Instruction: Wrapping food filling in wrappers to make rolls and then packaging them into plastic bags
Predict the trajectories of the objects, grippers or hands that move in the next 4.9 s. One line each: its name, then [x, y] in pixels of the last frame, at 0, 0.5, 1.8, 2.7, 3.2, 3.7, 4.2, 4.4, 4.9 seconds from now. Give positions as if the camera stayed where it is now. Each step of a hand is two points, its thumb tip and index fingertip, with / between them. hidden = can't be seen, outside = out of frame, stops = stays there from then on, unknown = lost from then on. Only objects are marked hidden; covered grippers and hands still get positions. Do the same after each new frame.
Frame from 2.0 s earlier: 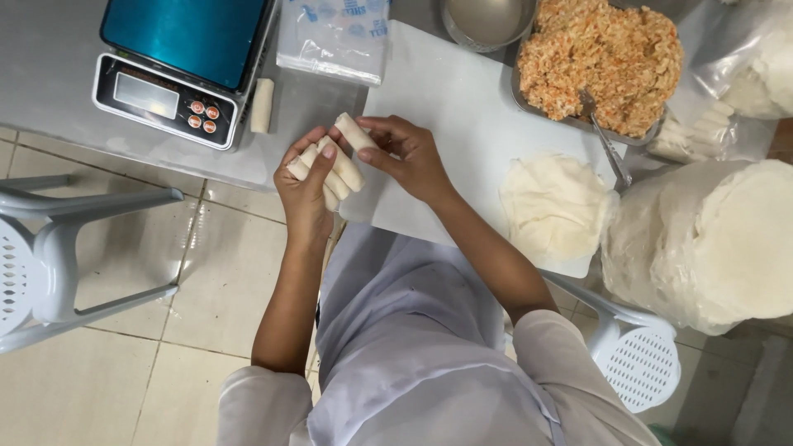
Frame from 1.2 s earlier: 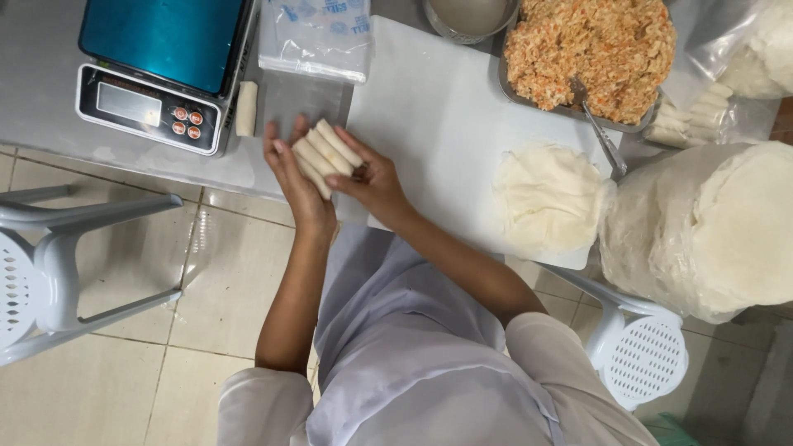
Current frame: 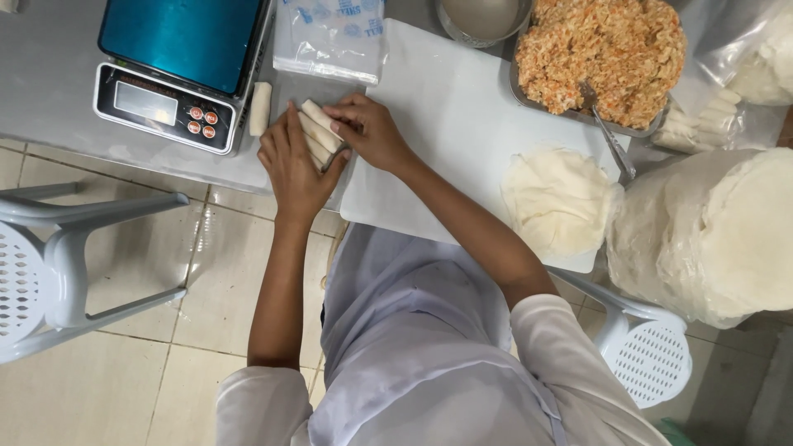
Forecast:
bunch of spring rolls: [317, 133] [326, 129] [292, 135] stops
thin spring roll wrapper: [558, 202] [558, 202] [605, 215] [637, 201] [525, 187] [465, 189] [428, 160] stops
left hand: [349, 155]/[291, 105] [351, 133]/[315, 97] [577, 186]/[589, 173] [629, 207]/[607, 161] [544, 171]/[577, 151] [425, 149]/[426, 148] [373, 156]/[372, 128] [360, 151]/[371, 130] [389, 208]/[387, 189]
right hand: [331, 123]/[322, 106] [361, 145]/[359, 107] [668, 218]/[646, 194] [653, 235]/[652, 216] [541, 194]/[562, 167] [539, 162]/[529, 159] [429, 183]/[435, 145] [416, 248]/[411, 172] [459, 55]/outside

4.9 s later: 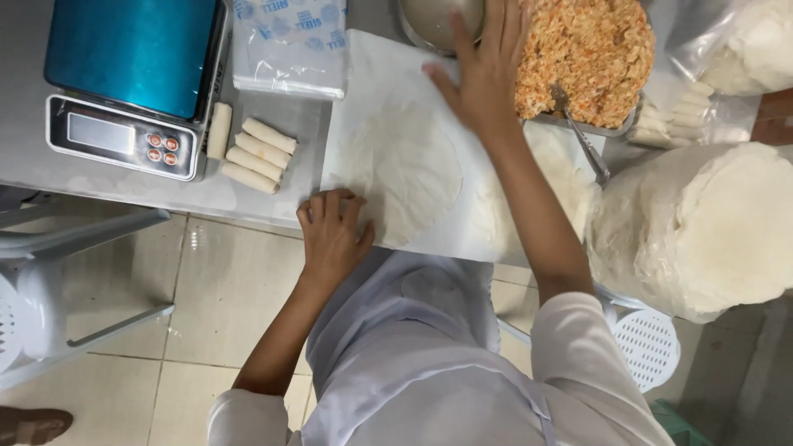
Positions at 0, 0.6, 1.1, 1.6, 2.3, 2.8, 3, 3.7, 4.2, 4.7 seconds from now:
metal fork: [580, 134] [570, 108] [603, 53] [581, 73] [570, 91] [570, 96] [570, 84] [600, 83] [438, 220] [436, 223]
portion of orange filling: hidden hidden hidden hidden hidden hidden hidden [562, 55] [398, 216] [398, 218]
left hand: [365, 220]/[360, 202] [417, 215]/[400, 161] [419, 216]/[400, 160] [419, 213]/[395, 163] [413, 203]/[393, 174] [412, 202]/[393, 176] [411, 203]/[393, 176] [411, 208]/[390, 177] [388, 252]/[378, 230] [380, 241]/[382, 242]
right hand: [424, 62]/[448, 5] [570, 130]/[588, 108] [623, 61]/[629, 95] [593, 76]/[603, 108] [591, 97]/[593, 125] [603, 106]/[635, 121] [591, 91]/[622, 112] [610, 89]/[614, 126] [450, 222]/[464, 228] [451, 224]/[467, 235]

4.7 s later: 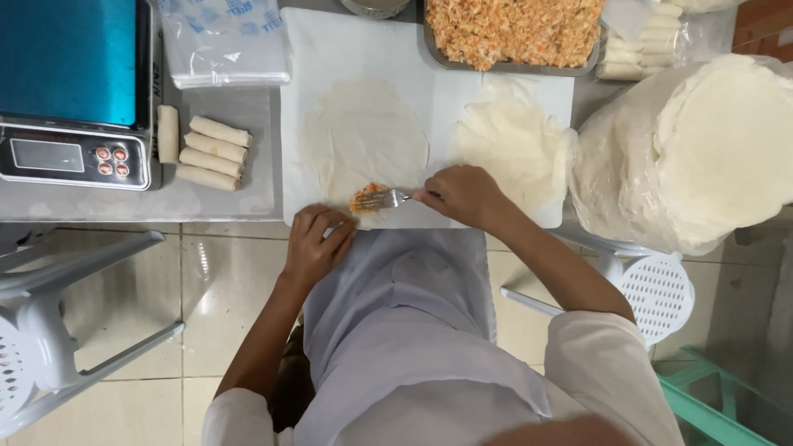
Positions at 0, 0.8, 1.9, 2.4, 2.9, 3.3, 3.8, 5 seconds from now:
thin spring roll wrapper: [365, 146] [365, 146] [363, 140] [364, 143] [363, 143] [358, 138] [345, 136] [359, 130]
metal fork: [404, 197] [407, 179] [540, 55] stops
left hand: [352, 224]/[353, 225] [353, 223]/[354, 227] [364, 180]/[361, 156] [335, 189]/[339, 167] [339, 194]/[342, 178] [339, 187]/[340, 177] [308, 188]/[312, 182] [371, 182]/[371, 149]
right hand: [421, 196]/[440, 205] [427, 181]/[446, 186] [370, 188]/[359, 148] [403, 177]/[393, 161] [391, 186]/[386, 173] [400, 173]/[396, 172] [362, 174]/[357, 173] unknown

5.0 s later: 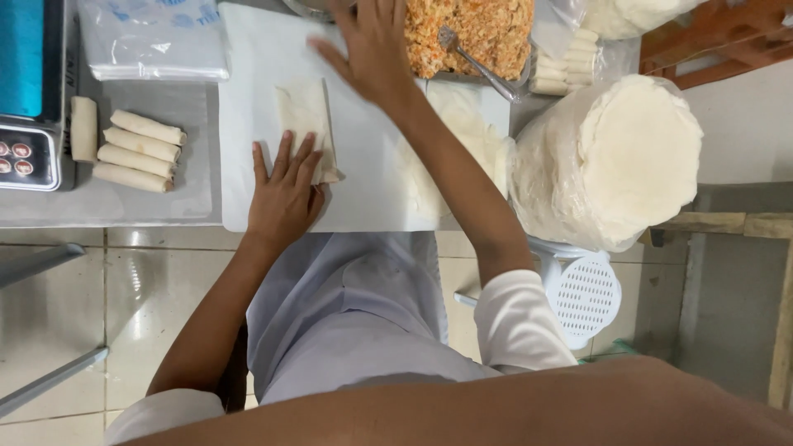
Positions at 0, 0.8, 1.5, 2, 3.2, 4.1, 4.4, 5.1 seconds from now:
thin spring roll wrapper: [307, 130] [306, 131] [307, 134] [310, 134] [305, 117] [300, 104] [298, 99] [289, 72]
left hand: [320, 182]/[319, 149] [317, 181]/[319, 157] [323, 181]/[314, 168] [316, 185]/[318, 165] [293, 135]/[296, 138] [290, 118]/[291, 108] [273, 93]/[275, 94] [270, 79]/[275, 72]

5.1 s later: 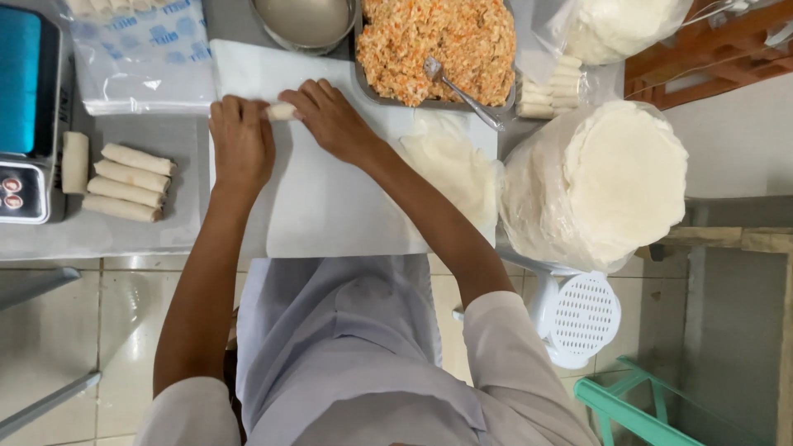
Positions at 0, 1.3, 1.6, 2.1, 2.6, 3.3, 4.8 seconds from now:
thin spring roll wrapper: [278, 111] [180, 191] [123, 173] [121, 167] [146, 146] stops
left hand: [260, 118]/[264, 111] [121, 157]/[142, 165] [105, 177]/[97, 154] [113, 158]/[80, 151] [137, 128]/[108, 125] [189, 184]/[122, 155] [170, 97]/[175, 92]
right hand: [297, 112]/[284, 106] [288, 186]/[278, 167] [286, 186]/[276, 166] [285, 189]/[276, 170] [285, 187]/[276, 170] [296, 192]/[287, 176] [384, 220]/[385, 206]

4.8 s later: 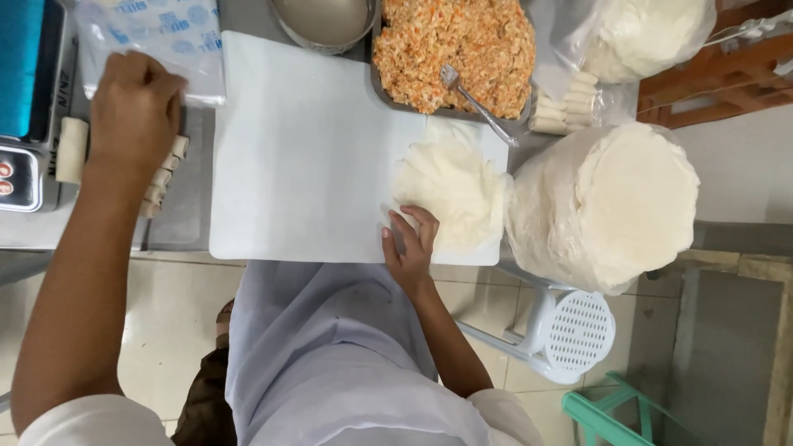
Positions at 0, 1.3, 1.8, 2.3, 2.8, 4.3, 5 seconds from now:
clear plastic bag: [155, 64] [304, 184] [295, 182] [305, 190] [319, 196] stops
left hand: [174, 85]/[179, 79] [298, 216]/[292, 233] [313, 234]/[258, 208] [289, 218]/[295, 218] [364, 281]/[368, 280] [203, 176]/[104, 135] [194, 169]/[125, 148]
right hand: [389, 227]/[390, 214] [320, 246]/[362, 199] [348, 196]/[365, 231] [349, 247]/[367, 239] [328, 184]/[303, 191] [391, 224]/[380, 214] [392, 230]/[388, 225]

